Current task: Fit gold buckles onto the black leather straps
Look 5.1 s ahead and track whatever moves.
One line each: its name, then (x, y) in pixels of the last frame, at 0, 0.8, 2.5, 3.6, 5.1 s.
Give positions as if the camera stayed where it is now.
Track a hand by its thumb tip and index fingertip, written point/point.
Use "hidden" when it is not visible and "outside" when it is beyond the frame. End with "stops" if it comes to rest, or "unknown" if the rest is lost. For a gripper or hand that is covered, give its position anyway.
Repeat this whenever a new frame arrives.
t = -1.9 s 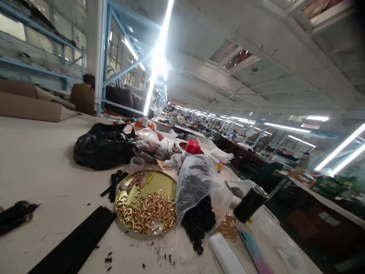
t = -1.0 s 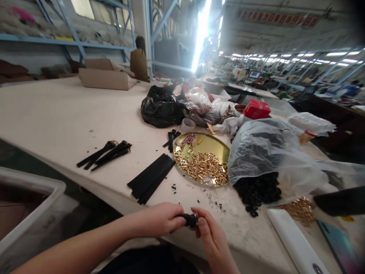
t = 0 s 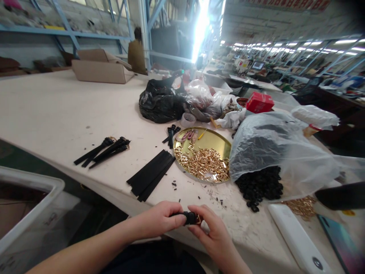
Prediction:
black leather strap with gold buckle: (188, 218) (187, 219) (106, 162) stops
black leather strap: hidden hidden (150, 164) (194, 234) (180, 221)
left hand: (186, 220)/(178, 226) (183, 221)/(177, 229) (150, 161)/(149, 162) (200, 222)/(198, 224) (185, 218)/(193, 203)
right hand: (191, 226)/(189, 210) (200, 215)/(193, 214) (195, 206)/(193, 203) (207, 192)/(203, 191) (212, 173)/(212, 176)

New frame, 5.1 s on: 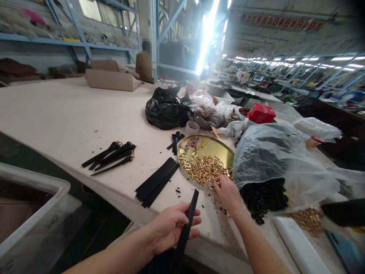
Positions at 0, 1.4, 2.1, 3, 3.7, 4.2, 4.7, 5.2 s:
black leather strap: (186, 228) (186, 234) (198, 222) (196, 218) (195, 222) (195, 226) (198, 216) (187, 202)
small black keeper loop: hidden hidden (215, 204) (209, 208) (206, 215) (204, 218) hidden hidden
left hand: (191, 226)/(199, 210) (187, 200)/(195, 204) (200, 227)/(202, 233) (195, 222)/(197, 231) (192, 224)/(186, 236) (192, 231)/(194, 239) (198, 216)/(197, 200) (189, 203)/(187, 212)
right hand: (216, 181)/(216, 184) (254, 195)/(252, 193) (219, 206)/(216, 197) (212, 211)/(211, 208) (209, 221)/(207, 217) (208, 219)/(206, 215) (195, 219)/(191, 222) (211, 183)/(209, 185)

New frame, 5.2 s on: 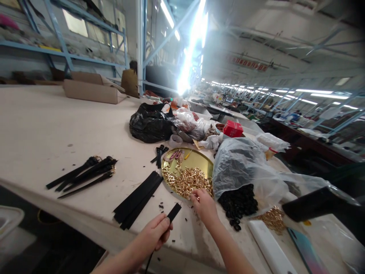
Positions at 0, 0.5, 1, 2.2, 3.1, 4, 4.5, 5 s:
black leather strap: (171, 216) (169, 212) (173, 220) (171, 224) (172, 228) (174, 233) stops
gold buckle: hidden (195, 200) (183, 220) (180, 229) (180, 233) (180, 236) (179, 238) (178, 239)
left hand: (172, 217)/(170, 228) (178, 216)/(173, 220) (182, 225)/(180, 227) (180, 231)/(175, 235) (178, 238)/(174, 238) (181, 243)/(179, 243) (179, 245)/(178, 245) (178, 246)/(177, 246)
right hand: (194, 195)/(192, 197) (195, 198)/(194, 205) (185, 222)/(180, 225) (181, 234)/(178, 236) (180, 238)/(178, 234) (184, 235)/(182, 232) (183, 236)/(181, 233) (182, 236)/(180, 235)

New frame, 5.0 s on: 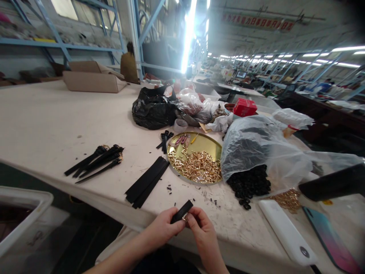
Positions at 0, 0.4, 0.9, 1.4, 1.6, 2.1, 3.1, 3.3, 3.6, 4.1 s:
gold buckle: (185, 217) (184, 217) (184, 218) (184, 217) (185, 218) (186, 215) (189, 209) (190, 207) (194, 204) (195, 208)
left hand: (185, 223)/(184, 223) (184, 223)/(183, 224) (184, 224)/(182, 225) (185, 224)/(183, 224) (185, 223)/(184, 224) (186, 221)/(188, 219) (185, 216)/(184, 215) (180, 209)/(185, 213) (183, 217)/(185, 221) (180, 218)/(186, 219)
right hand: (188, 215)/(186, 213) (188, 215)/(186, 213) (188, 215)/(186, 214) (187, 215)/(186, 214) (188, 215)/(186, 213) (189, 215)/(188, 212) (191, 211)/(192, 208) (192, 209)/(193, 206) (197, 207)/(197, 203) (196, 211)/(195, 207)

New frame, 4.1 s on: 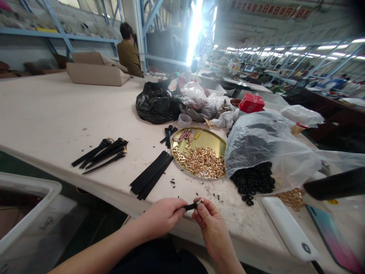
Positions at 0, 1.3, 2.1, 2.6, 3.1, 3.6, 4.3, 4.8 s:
gold buckle: (199, 202) (190, 203) (191, 206) (191, 211) (190, 207) (192, 207) (192, 212) (193, 215)
left hand: (184, 210)/(190, 212) (188, 209)/(190, 210) (192, 208)/(187, 214) (191, 215)/(187, 221) (190, 210)/(190, 215) (191, 210)/(190, 216) (193, 213)/(191, 218) (193, 215)/(190, 221)
right hand: (200, 205)/(199, 201) (195, 201)/(194, 198) (195, 207)/(193, 209) (194, 204)/(193, 206) (194, 205)/(191, 205) (198, 201)/(194, 209) (197, 205)/(194, 210) (198, 207)/(194, 215)

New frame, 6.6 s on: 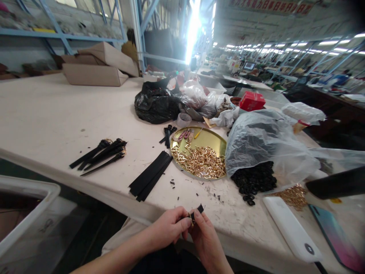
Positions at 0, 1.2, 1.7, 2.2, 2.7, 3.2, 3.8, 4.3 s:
gold buckle: (191, 219) (192, 218) (191, 218) (187, 211) (190, 216) (190, 217) (189, 216) (189, 212)

